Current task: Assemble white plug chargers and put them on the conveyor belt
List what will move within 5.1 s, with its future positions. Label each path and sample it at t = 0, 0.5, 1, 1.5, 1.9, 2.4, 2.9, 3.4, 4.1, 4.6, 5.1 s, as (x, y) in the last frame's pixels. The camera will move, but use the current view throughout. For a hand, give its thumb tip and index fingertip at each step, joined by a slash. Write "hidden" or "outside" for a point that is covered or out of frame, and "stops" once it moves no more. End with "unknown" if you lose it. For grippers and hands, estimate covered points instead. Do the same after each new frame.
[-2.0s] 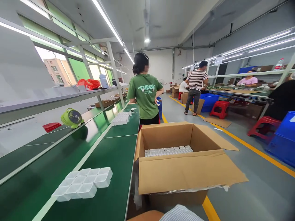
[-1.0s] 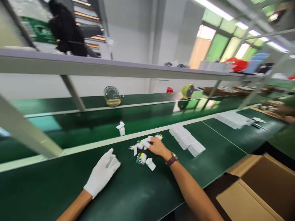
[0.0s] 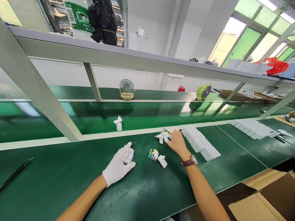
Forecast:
white plastic charger shell: (129, 156) (129, 158) (130, 162) (130, 159) (131, 159) (131, 160) (131, 159) (131, 159) (129, 159) (133, 161) (132, 160)
circuit board with white plug cap: (156, 157) (156, 157) (150, 150) (141, 156) (139, 159) (138, 159) (138, 159) (139, 161) (130, 155) (132, 155) (137, 148)
circuit board with white plug cap: (163, 136) (172, 148) stops
left hand: (132, 161)/(130, 143) (131, 168)/(129, 144) (131, 169)/(131, 146) (130, 165)/(131, 149) (132, 163)/(132, 147) (133, 163)/(134, 149) (133, 162)/(135, 149) unknown
right hand: (167, 137)/(166, 129) (160, 157)/(159, 146) (153, 155)/(148, 143) (144, 161)/(139, 150) (143, 163)/(136, 155) (142, 163)/(136, 158) (143, 164)/(136, 154) (139, 175)/(136, 153) (139, 166)/(132, 160) (137, 166)/(131, 160) (138, 160)/(135, 153)

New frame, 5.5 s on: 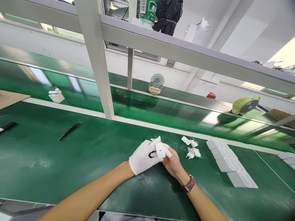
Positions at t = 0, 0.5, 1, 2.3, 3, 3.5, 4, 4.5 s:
white plastic charger shell: (160, 150) (157, 148) (154, 148) (159, 150) stops
circuit board with white plug cap: (158, 142) (164, 139) (156, 145) (160, 141) (163, 138) (157, 143) stops
black tweezers: (71, 131) (71, 131) (71, 131) (71, 131) (71, 131) (71, 131) (109, 142) (143, 153)
left hand: (160, 157)/(161, 139) (159, 164)/(156, 135) (156, 159)/(153, 134) (158, 154)/(159, 143) (154, 151)/(159, 141) (133, 133)/(134, 124) unknown
right hand: (163, 147)/(156, 144) (163, 150)/(162, 143) (160, 153)/(155, 148) (165, 146)/(159, 145) (165, 147)/(163, 145) (168, 151)/(167, 149) (161, 165)/(160, 156) (161, 162)/(155, 159)

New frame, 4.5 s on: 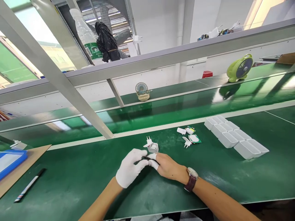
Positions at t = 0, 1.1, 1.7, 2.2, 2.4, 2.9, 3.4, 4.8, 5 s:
white plastic charger shell: (153, 148) (136, 143) (131, 151) (134, 153) (135, 153) (135, 154) (137, 155) (135, 155) (135, 155)
circuit board with white plug cap: (150, 144) hidden hidden hidden (125, 150) (130, 148) (131, 148) (126, 151) (126, 152)
black tweezers: (146, 158) (147, 155) (158, 147) (160, 152) (162, 152) (161, 158) (161, 159) (159, 179) (159, 182)
left hand: (144, 158)/(146, 155) (131, 133)/(137, 135) (128, 142)/(132, 144) unknown
right hand: (150, 162)/(146, 161) (157, 152)/(150, 151) (150, 151)/(145, 147) (147, 155)/(145, 152) (148, 156)/(145, 152) (147, 162)/(142, 156) (148, 160)/(141, 155) (148, 169)/(137, 170) (148, 170)/(137, 171)

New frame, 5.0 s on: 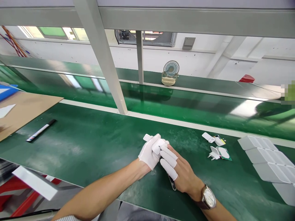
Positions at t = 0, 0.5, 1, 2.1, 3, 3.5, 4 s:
white plastic charger shell: (159, 146) (158, 148) (153, 144) (153, 137) (142, 111) (136, 98) (136, 98)
circuit board with white plug cap: (148, 138) (148, 139) (145, 137) (154, 136) (143, 109) (137, 95) (137, 95)
black tweezers: (171, 179) (170, 182) (179, 171) (173, 147) (169, 147) (175, 143) hidden
left hand: (160, 136)/(161, 140) (160, 137)/(160, 142) (154, 134)/(159, 136) (165, 143)/(166, 140) unknown
right hand: (171, 170)/(158, 166) (168, 168)/(158, 164) (174, 165)/(169, 158) (175, 146)/(169, 141) (171, 145)/(168, 140) (183, 141)/(178, 129) (179, 142)/(175, 136)

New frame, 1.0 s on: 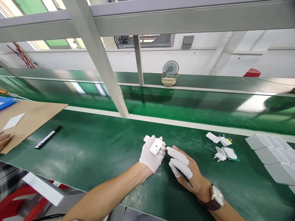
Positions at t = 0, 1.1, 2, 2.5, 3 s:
white plastic charger shell: (156, 146) (156, 139) (143, 114) (137, 101) (137, 101)
circuit board with white plug cap: (147, 139) (157, 138) (144, 111) (138, 98) (138, 98)
black tweezers: (183, 175) (176, 149) (172, 149) (177, 144) hidden
left hand: (155, 137)/(161, 138) (167, 145)/(168, 142) unknown
right hand: (177, 168)/(171, 161) (179, 147)/(172, 143) (174, 147)/(170, 141) (186, 142)/(180, 130) (182, 144)/(178, 137)

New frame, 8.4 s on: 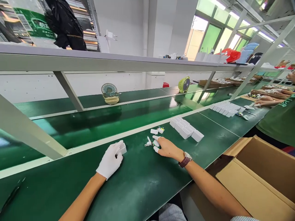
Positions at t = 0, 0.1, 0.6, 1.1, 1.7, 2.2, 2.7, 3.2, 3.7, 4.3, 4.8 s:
circuit board with white plug cap: hidden (154, 143) (167, 151) (157, 163) (151, 164) (136, 144) (139, 146) (137, 149) (131, 152) (130, 155) (130, 155)
white plastic charger shell: (122, 149) (122, 148) (123, 149) (123, 148) (125, 153) (123, 154) (117, 145) (124, 153) (125, 156) stops
left hand: (119, 153)/(122, 141) (119, 153)/(122, 142) (120, 153)/(123, 142) (121, 153)/(124, 142) (128, 161)/(123, 142) (125, 162)/(124, 144) (121, 152)/(120, 142) (127, 160)/(125, 145) (128, 161)/(127, 148) (129, 162)/(129, 149) (130, 162)/(130, 150)

